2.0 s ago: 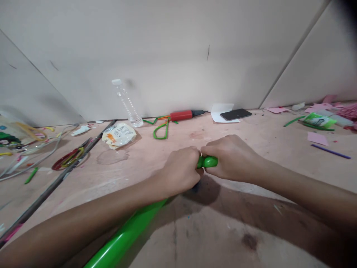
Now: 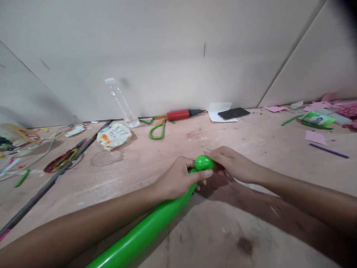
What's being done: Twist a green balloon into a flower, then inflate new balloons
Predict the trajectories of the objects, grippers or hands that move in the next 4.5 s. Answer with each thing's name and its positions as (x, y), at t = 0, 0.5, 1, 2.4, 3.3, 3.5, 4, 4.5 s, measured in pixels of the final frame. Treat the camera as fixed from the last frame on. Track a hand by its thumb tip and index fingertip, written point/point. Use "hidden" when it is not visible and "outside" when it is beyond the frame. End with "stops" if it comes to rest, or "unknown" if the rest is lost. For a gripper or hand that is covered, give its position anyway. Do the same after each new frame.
long inflated green balloon: (150, 228) (151, 229) (152, 231) (151, 235) (154, 230) (156, 231) (162, 234) (162, 233)
left hand: (214, 172)/(207, 182) (210, 161)/(204, 181) (200, 158)/(200, 164) (206, 178)/(203, 176) (202, 170)/(201, 166) (209, 171)/(207, 173) (211, 160)/(209, 176) (202, 154)/(200, 169)
right hand: (204, 154)/(216, 171) (202, 168)/(205, 171) (210, 163)/(208, 167) (214, 173)/(209, 168) (214, 172)/(210, 168) (214, 169)/(208, 165) (211, 164)/(210, 157) (210, 167)/(208, 169)

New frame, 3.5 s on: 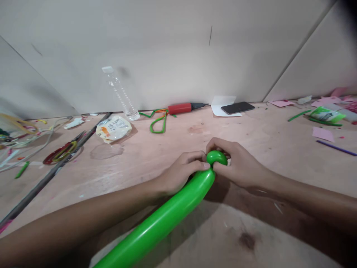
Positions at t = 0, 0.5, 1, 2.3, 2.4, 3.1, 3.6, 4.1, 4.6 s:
long inflated green balloon: (157, 225) (164, 229) (164, 227) (176, 226) (176, 226) (174, 232) (172, 230) (167, 223) (166, 223)
left hand: (213, 166)/(210, 169) (215, 155)/(212, 171) (206, 149)/(202, 165) (209, 157)/(205, 171) (210, 158)/(206, 172) (211, 174)/(208, 179) (211, 171)/(211, 174) (209, 176)/(207, 170) (211, 171)/(208, 172)
right hand: (217, 165)/(211, 160) (215, 159)/(213, 153) (213, 162)/(211, 164) (214, 157)/(214, 163) (214, 159)/(215, 165) (219, 168)/(216, 163) (217, 168)/(216, 165) (220, 169)/(215, 163) (222, 168)/(216, 161)

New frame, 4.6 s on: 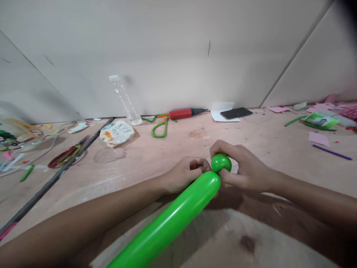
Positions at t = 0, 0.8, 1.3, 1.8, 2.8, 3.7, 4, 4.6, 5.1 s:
long inflated green balloon: (168, 225) (194, 237) (179, 231) (179, 228) (153, 172) (147, 197) stops
left hand: (212, 174)/(208, 175) (220, 182)/(218, 179) (215, 170)/(212, 175) (205, 175)/(204, 177) (190, 176)/(195, 165) (180, 196)/(192, 178) (181, 197)/(193, 178) (180, 196)/(190, 179) (180, 194)/(187, 177)
right hand: (222, 171)/(216, 164) (223, 184)/(228, 176) (224, 173)/(223, 168) (219, 171)/(218, 175) (218, 163)/(216, 161) (225, 181)/(226, 185) (226, 180)/(226, 186) (229, 186)/(220, 178) (226, 182)/(223, 182)

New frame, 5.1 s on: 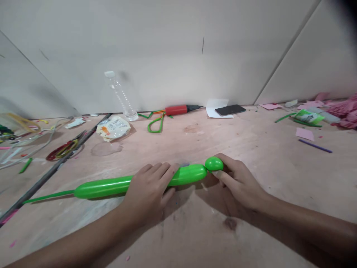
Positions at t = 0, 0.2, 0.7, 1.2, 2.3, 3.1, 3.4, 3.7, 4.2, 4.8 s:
long inflated green balloon: (139, 183) (142, 183) (144, 174) (146, 173) (176, 187) (175, 182) (183, 181) (191, 172) (192, 166) (188, 158)
left hand: (172, 184)/(179, 168) (173, 186)/(181, 169) (172, 173)/(173, 161) (177, 176)/(176, 157) (180, 189)/(185, 179) (184, 192)/(172, 183) (178, 188)/(170, 188) (176, 181)/(167, 174) (168, 170)/(161, 169) (154, 160)/(150, 160)
right hand: (215, 171)/(211, 172) (218, 168)/(219, 181) (215, 171)/(208, 156) (215, 162)/(209, 158) (214, 195)/(208, 190) (214, 190)/(216, 186) (212, 187)/(220, 184) (219, 178)/(227, 175) (230, 170)/(231, 167) (220, 165)/(222, 159)

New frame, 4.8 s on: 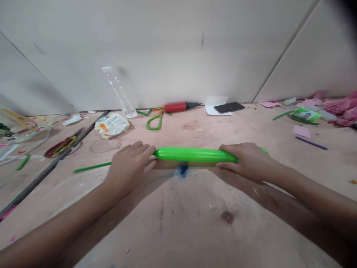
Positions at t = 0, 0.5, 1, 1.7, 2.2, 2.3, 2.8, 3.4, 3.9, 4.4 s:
long inflated green balloon: (187, 154) (181, 150) (183, 163) (195, 160) (191, 163) (193, 165) (193, 167) (194, 171) (183, 174) (190, 175)
left hand: (153, 157)/(149, 156) (145, 152)/(140, 151) (163, 168)/(162, 159) (190, 168)/(185, 157) (190, 170)/(185, 161) (190, 172)/(188, 161) (193, 174)/(189, 164) (194, 179)/(192, 167) (188, 177)/(194, 173) (193, 179)/(193, 182)
right hand: (218, 162)/(221, 156) (222, 156)/(223, 156) (213, 169)/(217, 171) (209, 170)/(213, 164) (208, 172)/(214, 166) (206, 174)/(213, 167) (206, 176)/(213, 169) (205, 180)/(213, 175) (212, 198)/(208, 182) (204, 182)/(204, 182)

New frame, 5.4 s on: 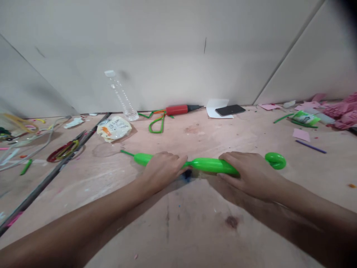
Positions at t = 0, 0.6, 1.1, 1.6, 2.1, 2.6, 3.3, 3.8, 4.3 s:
long inflated green balloon: (201, 164) (209, 162) (206, 171) (200, 176) (201, 176) (196, 178) (191, 178) (190, 215) (210, 213)
left hand: (188, 167)/(179, 164) (172, 157)/(175, 155) (193, 176)/(196, 161) (191, 177)/(193, 174) (193, 179)/(194, 174) (192, 180)/(195, 177) (194, 181)/(194, 180) (216, 242)/(196, 238) (222, 177)/(224, 163)
right hand: (223, 172)/(222, 167) (230, 169)/(234, 168) (219, 179)/(214, 166) (219, 185)/(222, 185) (217, 185)/(220, 182) (218, 184)/(220, 187) (215, 189)/(221, 189) (231, 179)/(221, 170) (229, 159)/(227, 163)

